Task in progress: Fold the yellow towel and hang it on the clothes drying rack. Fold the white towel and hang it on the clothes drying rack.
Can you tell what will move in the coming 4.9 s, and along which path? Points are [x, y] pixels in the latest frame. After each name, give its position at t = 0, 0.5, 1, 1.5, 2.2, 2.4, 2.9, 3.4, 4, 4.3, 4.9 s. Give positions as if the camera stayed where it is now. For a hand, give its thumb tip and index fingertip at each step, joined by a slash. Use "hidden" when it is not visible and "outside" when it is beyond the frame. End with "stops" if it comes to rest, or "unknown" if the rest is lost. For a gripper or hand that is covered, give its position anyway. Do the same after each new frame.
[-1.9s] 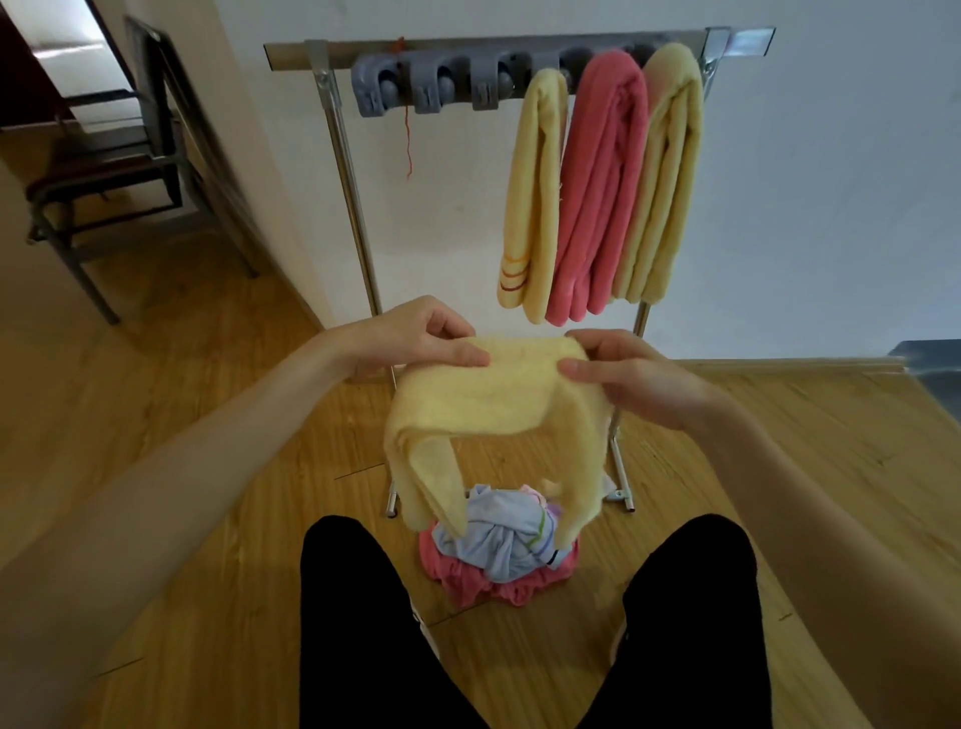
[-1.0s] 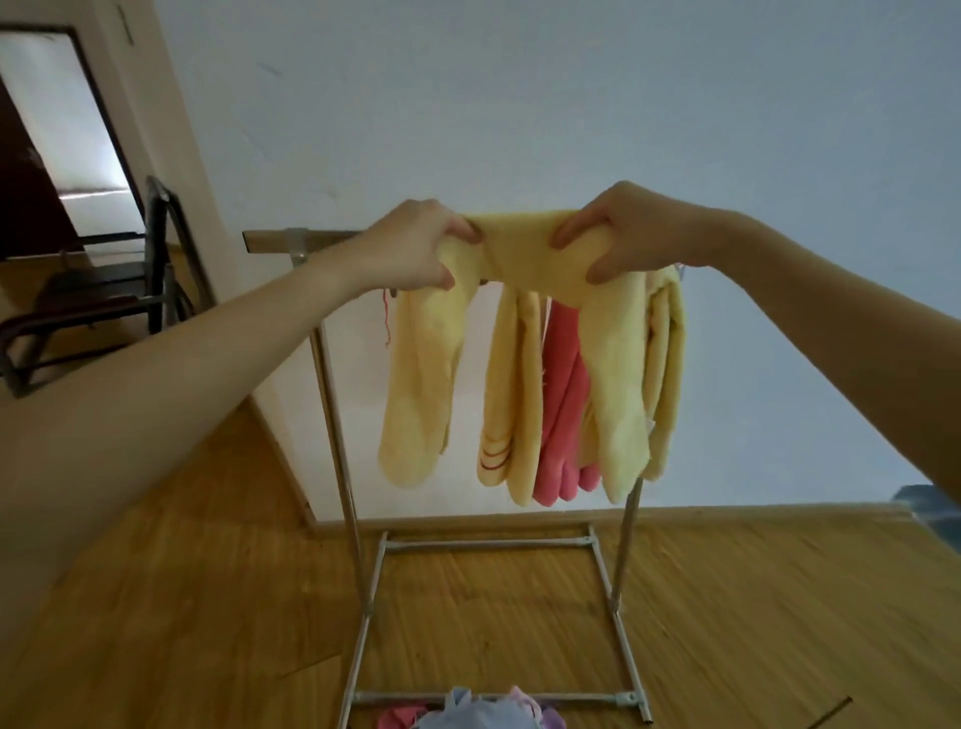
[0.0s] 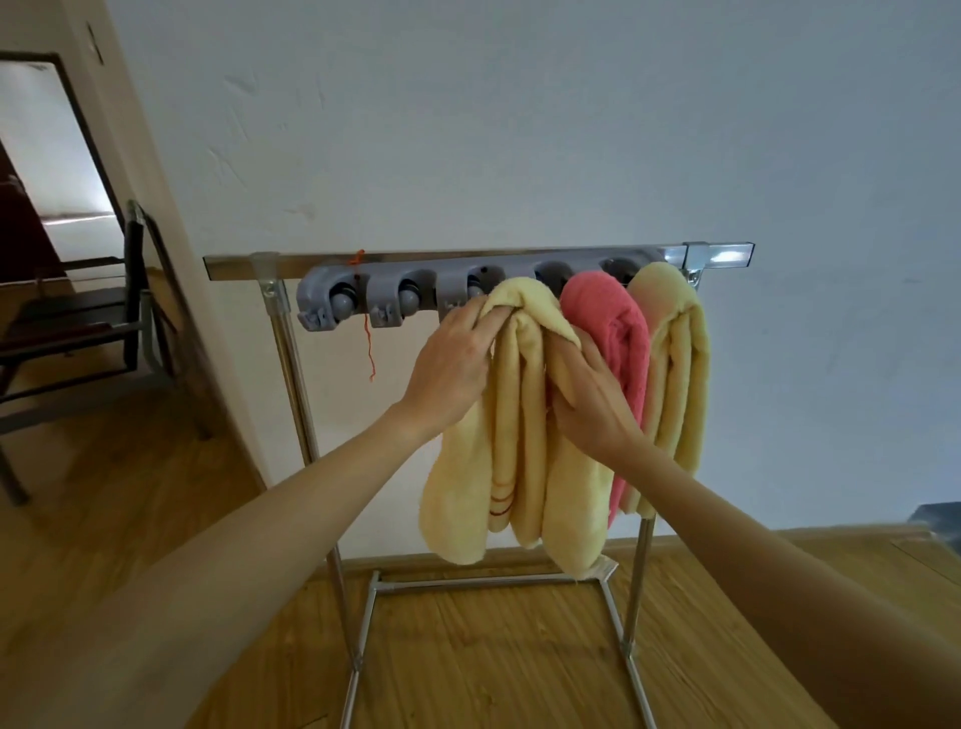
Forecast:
plain yellow towel: [526, 376] [483, 429] [493, 438] [503, 444] [349, 601] [408, 591] outside stops
left hand: [486, 339]/[509, 299] [488, 407]/[458, 363] [497, 462]/[491, 449] [515, 450]/[488, 440] [432, 456]/[414, 450] [458, 469]/[439, 460] [448, 699]/[450, 675] outside outside outside outside
right hand: [560, 381]/[547, 326] [555, 388]/[548, 333] [560, 399]/[546, 344] [576, 444]/[587, 429] [527, 472]/[531, 445] [539, 474]/[540, 452] [565, 665]/[562, 624] outside outside outside outside

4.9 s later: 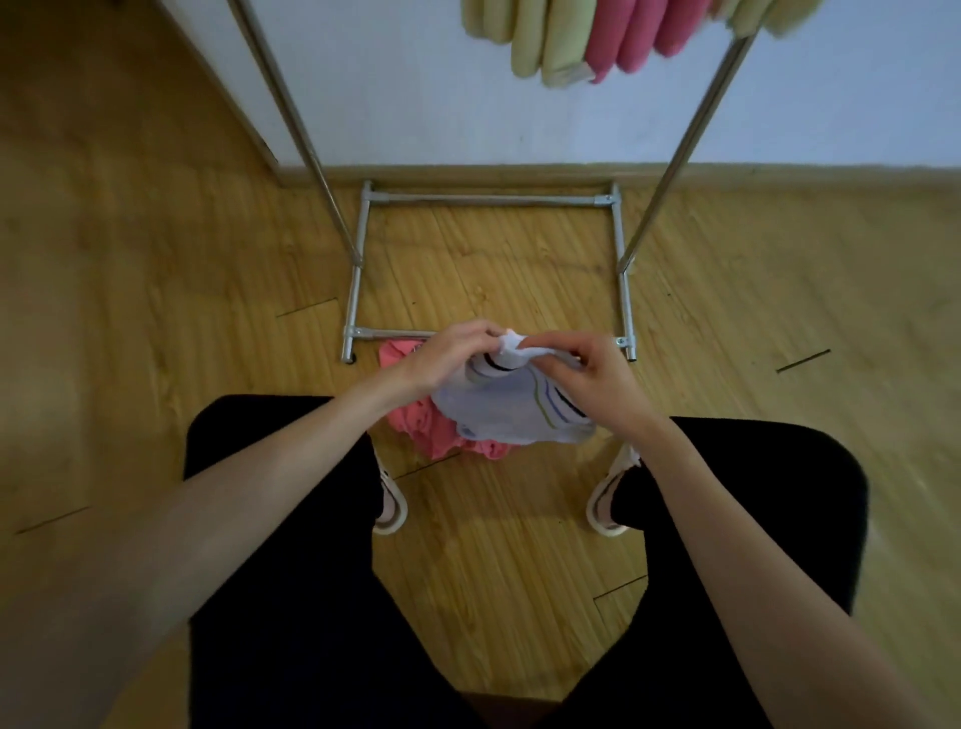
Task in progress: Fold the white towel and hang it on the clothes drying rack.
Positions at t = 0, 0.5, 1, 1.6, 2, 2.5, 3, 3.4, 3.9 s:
left hand: [501, 343]/[512, 353] [471, 243]/[459, 287] [225, 149]/[245, 188] [349, 413]/[398, 385] [563, 438]/[663, 434] [767, 399]/[741, 360] [683, 384]/[659, 355] [459, 489]/[453, 414] [283, 264]/[281, 250]
right hand: [537, 353]/[518, 342] [568, 379]/[611, 400] [638, 442]/[642, 478] [700, 303]/[682, 347] [719, 309]/[645, 340] [765, 365]/[659, 306] [630, 416]/[586, 363] [731, 340]/[663, 322] [914, 273]/[955, 265]

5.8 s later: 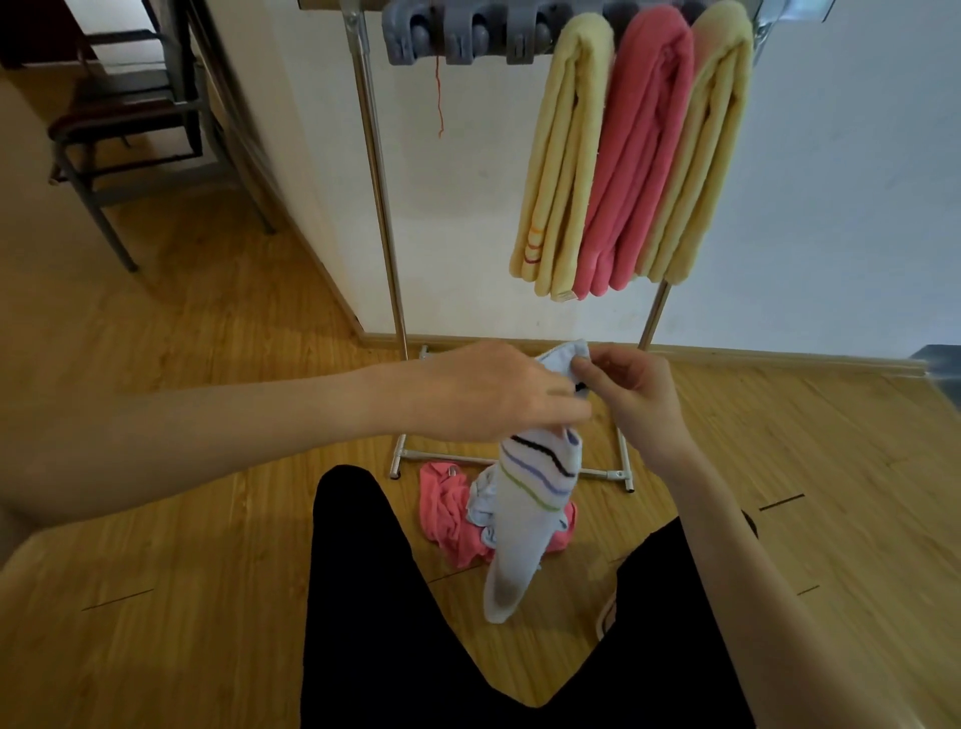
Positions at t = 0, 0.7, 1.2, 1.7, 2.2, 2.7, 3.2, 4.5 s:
white towel with stripes: [533, 489] [536, 462] [540, 424] [545, 372] [533, 401] [503, 398] [508, 377] [497, 77]
left hand: [565, 426]/[545, 425] [563, 349]/[550, 349] [582, 328]/[546, 243] [529, 441]/[526, 434] [518, 357]/[516, 373] [547, 346]/[532, 364] [487, 329]/[506, 322] [448, 39]/outside
right hand: [577, 360]/[567, 365] [580, 368]/[568, 345] [584, 311]/[576, 295] [595, 241]/[587, 244] [658, 391]/[657, 380] [568, 377]/[546, 357] [569, 361]/[562, 361] [529, 78]/outside

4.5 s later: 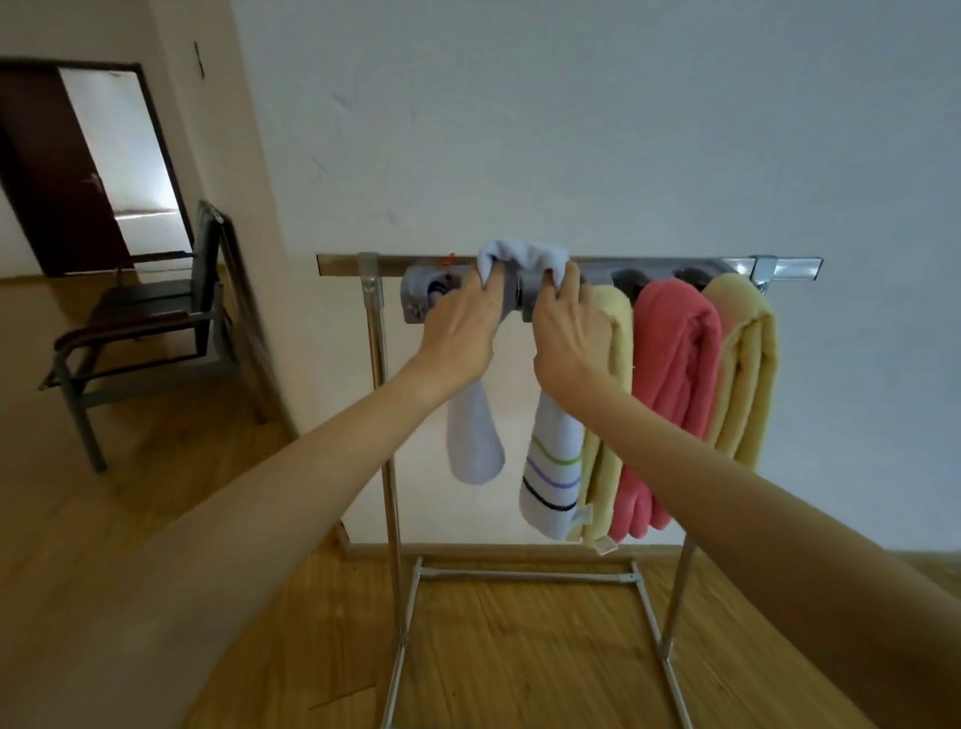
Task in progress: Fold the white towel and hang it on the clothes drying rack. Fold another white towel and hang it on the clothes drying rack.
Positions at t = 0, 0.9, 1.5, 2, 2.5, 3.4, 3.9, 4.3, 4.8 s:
white towel with stripes: [518, 338] [536, 400] [525, 521] [579, 532] stops
left hand: [472, 316]/[495, 246] [492, 415]/[511, 376] [492, 540]/[507, 504] [477, 656]/[487, 627] outside outside outside [556, 698]/[569, 709] [559, 717]/[569, 703]
right hand: [555, 344]/[556, 281] [557, 377]/[545, 328] [538, 488]/[549, 496] [557, 626]/[555, 594] outside outside outside/[581, 719] outside [673, 643]/outside

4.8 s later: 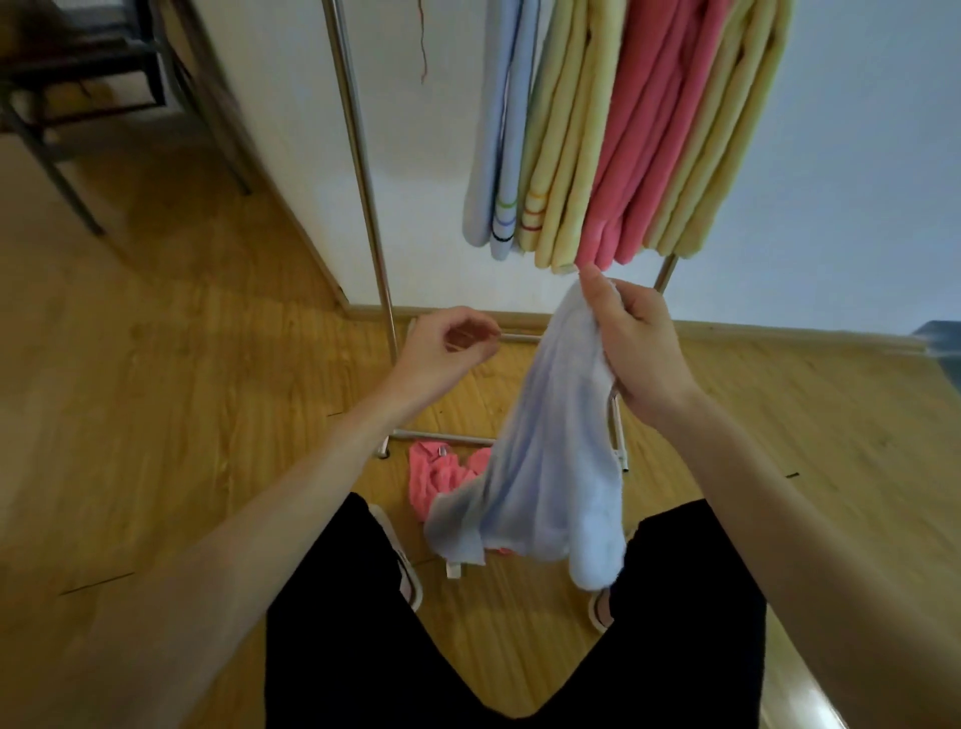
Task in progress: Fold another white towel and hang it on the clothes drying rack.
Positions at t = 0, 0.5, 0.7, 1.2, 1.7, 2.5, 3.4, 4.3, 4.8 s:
plain white towel: [548, 451] [522, 418] [520, 410] [504, 445] [462, 448] [456, 433] [497, 450] [527, 465] [535, 478]
left hand: [495, 347]/[503, 335] [521, 390]/[502, 352] [496, 373]/[494, 366] [475, 329]/[488, 335] [432, 309]/[441, 326] [436, 285]/[441, 311] [416, 335]/[408, 335] [479, 407]/[547, 426] [524, 440]/[532, 441]
right hand: [584, 263]/[617, 319] [582, 224]/[575, 270] [617, 230]/[610, 267] [586, 373]/[605, 364] [537, 420]/[535, 413] [435, 472]/[453, 451] [582, 381]/[584, 378] [621, 335]/[604, 319] [597, 331]/[573, 316]

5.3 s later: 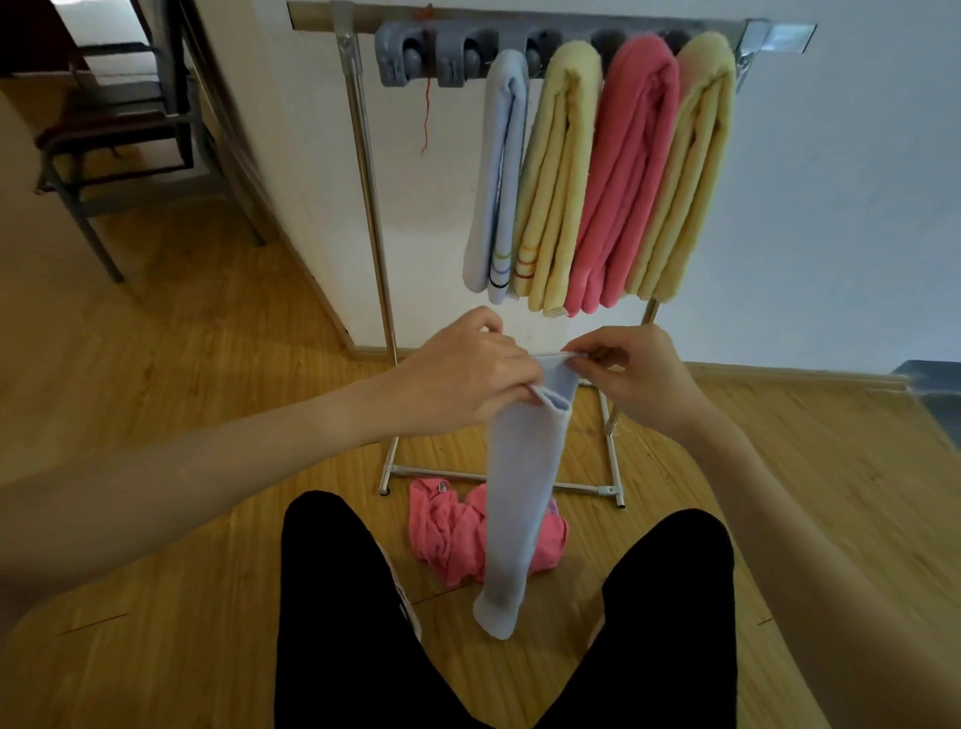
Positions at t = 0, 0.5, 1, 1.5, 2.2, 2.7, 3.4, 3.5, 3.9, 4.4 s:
plain white towel: [522, 481] [512, 471] [533, 428] [523, 423] [509, 431] [479, 449] [522, 405] [521, 395] [508, 321] [515, 81]
left hand: [544, 382]/[527, 388] [554, 360]/[529, 370] [577, 293]/[568, 288] [507, 452]/[494, 406] [497, 417]/[482, 431] [523, 403]/[512, 414] [482, 401]/[475, 407] [462, 397]/[472, 386] [443, 282]/[462, 301] [437, 79]/[474, 42]
right hand: [574, 360]/[564, 348] [560, 361]/[543, 354] [584, 295]/[577, 273] [552, 294]/[540, 274] [642, 362]/[649, 349] [551, 411]/[537, 399] [579, 362]/[603, 379] [601, 346]/[619, 365] [611, 311]/[560, 327] [605, 71]/[571, 83]

